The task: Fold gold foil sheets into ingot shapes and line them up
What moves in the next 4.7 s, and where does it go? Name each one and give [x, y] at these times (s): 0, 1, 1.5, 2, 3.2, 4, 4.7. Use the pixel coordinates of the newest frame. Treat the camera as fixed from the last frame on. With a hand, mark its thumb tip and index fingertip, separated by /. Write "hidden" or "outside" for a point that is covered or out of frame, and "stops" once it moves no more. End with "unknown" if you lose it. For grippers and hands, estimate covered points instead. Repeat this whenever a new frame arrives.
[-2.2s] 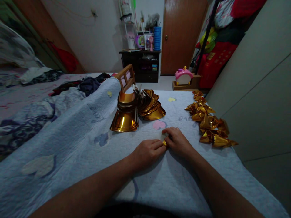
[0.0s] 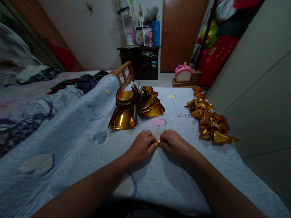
right hand: [161, 143]/[162, 146] [161, 140]/[161, 143] [161, 140]/[161, 143] [160, 140]/[161, 142] [161, 141]/[161, 143] [161, 140]/[161, 142] [161, 140]/[161, 139]

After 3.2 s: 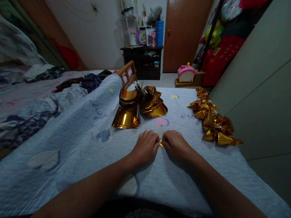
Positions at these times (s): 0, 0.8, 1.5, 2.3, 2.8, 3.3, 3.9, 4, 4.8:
white-backed gold foil sheet: [161, 142] [161, 142] [162, 141] [165, 140] [165, 141] [162, 126] [163, 127] [163, 128] [166, 151]
left hand: [158, 143]/[158, 144] [160, 143]/[158, 144] [160, 142]/[158, 143] [160, 144]/[164, 144] [162, 146]/[165, 143] [161, 133]/[158, 124] [159, 128]/[162, 131] [159, 129]/[160, 132] [164, 143]/[165, 149]
right hand: [164, 141]/[164, 144] [163, 140]/[164, 142] [163, 140]/[164, 139] [172, 138]/[169, 137] [171, 138]/[169, 138] [165, 131]/[170, 117] [162, 134]/[164, 130] [160, 137]/[161, 132] [162, 138]/[162, 142]

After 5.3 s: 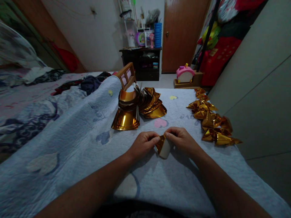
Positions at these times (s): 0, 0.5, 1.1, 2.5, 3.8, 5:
white-backed gold foil sheet: [163, 146] [163, 143] [162, 140] [158, 137] stops
left hand: [162, 138]/[162, 143] [160, 137]/[160, 128] [158, 136]/[162, 134] [157, 135]/[160, 134] [154, 139]/[159, 137] [155, 142]/[160, 134]
right hand: [164, 134]/[164, 139] [165, 132]/[167, 134] [168, 135]/[167, 132] [162, 143]/[159, 145] [158, 139]/[158, 140] [158, 138]/[158, 140]

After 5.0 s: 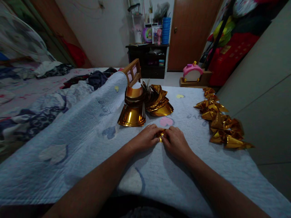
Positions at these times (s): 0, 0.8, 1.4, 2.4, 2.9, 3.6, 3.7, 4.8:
white-backed gold foil sheet: [162, 136] [162, 136] [162, 136] [165, 136] [164, 136] [168, 131] [170, 133] [167, 145]
left hand: [160, 140]/[166, 133] [160, 140]/[166, 133] [161, 140]/[165, 134] [160, 140]/[166, 133] [160, 139]/[166, 133] [164, 135]/[161, 129] [164, 135]/[162, 130] [166, 138]/[165, 128]
right hand: [163, 137]/[163, 138] [164, 136]/[163, 137] [164, 137]/[163, 136] [171, 138]/[169, 130] [168, 130]/[167, 131] [172, 127]/[170, 123] [171, 129]/[169, 125] [166, 134]/[168, 138]

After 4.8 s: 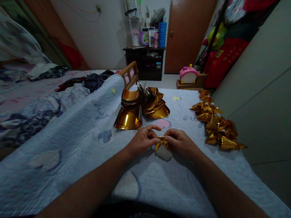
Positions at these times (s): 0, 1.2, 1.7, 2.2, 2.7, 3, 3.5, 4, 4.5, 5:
white-backed gold foil sheet: [163, 148] [163, 140] [162, 140] [162, 140] [162, 139] [162, 138] stops
left hand: [163, 141]/[161, 131] [161, 137]/[162, 137] [160, 139]/[163, 140] [155, 144]/[165, 141] [158, 147]/[162, 144] [161, 144]/[161, 145] [162, 143]/[163, 144] stops
right hand: [162, 137]/[165, 140] [167, 134]/[167, 136] [164, 134]/[162, 138] [168, 149]/[162, 143] [167, 147]/[164, 147] [168, 146]/[166, 145] [166, 144]/[162, 137] [164, 142]/[162, 141] [167, 139]/[162, 141] [164, 144]/[162, 141]

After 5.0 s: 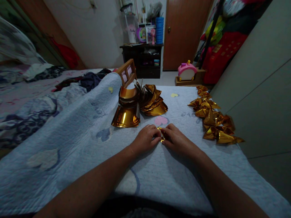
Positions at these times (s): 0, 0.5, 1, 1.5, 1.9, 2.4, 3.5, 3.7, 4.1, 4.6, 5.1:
white-backed gold foil sheet: [162, 134] [162, 135] [163, 134] [163, 134] [162, 135] [162, 135] [161, 134] [162, 135] [162, 134] [162, 132] [161, 128]
left hand: [159, 138]/[159, 139] [159, 138]/[159, 139] [158, 138]/[159, 138] [159, 137]/[159, 138] [159, 137]/[159, 138] [157, 136]/[160, 138] [159, 136]/[160, 139] [158, 136]/[159, 139] [159, 141]/[162, 142] [160, 140]/[162, 138] [155, 135]/[158, 132]
right hand: [163, 140]/[160, 138] [163, 139]/[160, 138] [161, 139]/[160, 136] [160, 138]/[160, 135] [162, 138]/[160, 136] [170, 142]/[167, 140] [167, 140]/[162, 137] [168, 141]/[163, 137] [172, 141]/[168, 139] [165, 140]/[163, 137] [167, 137]/[164, 135]

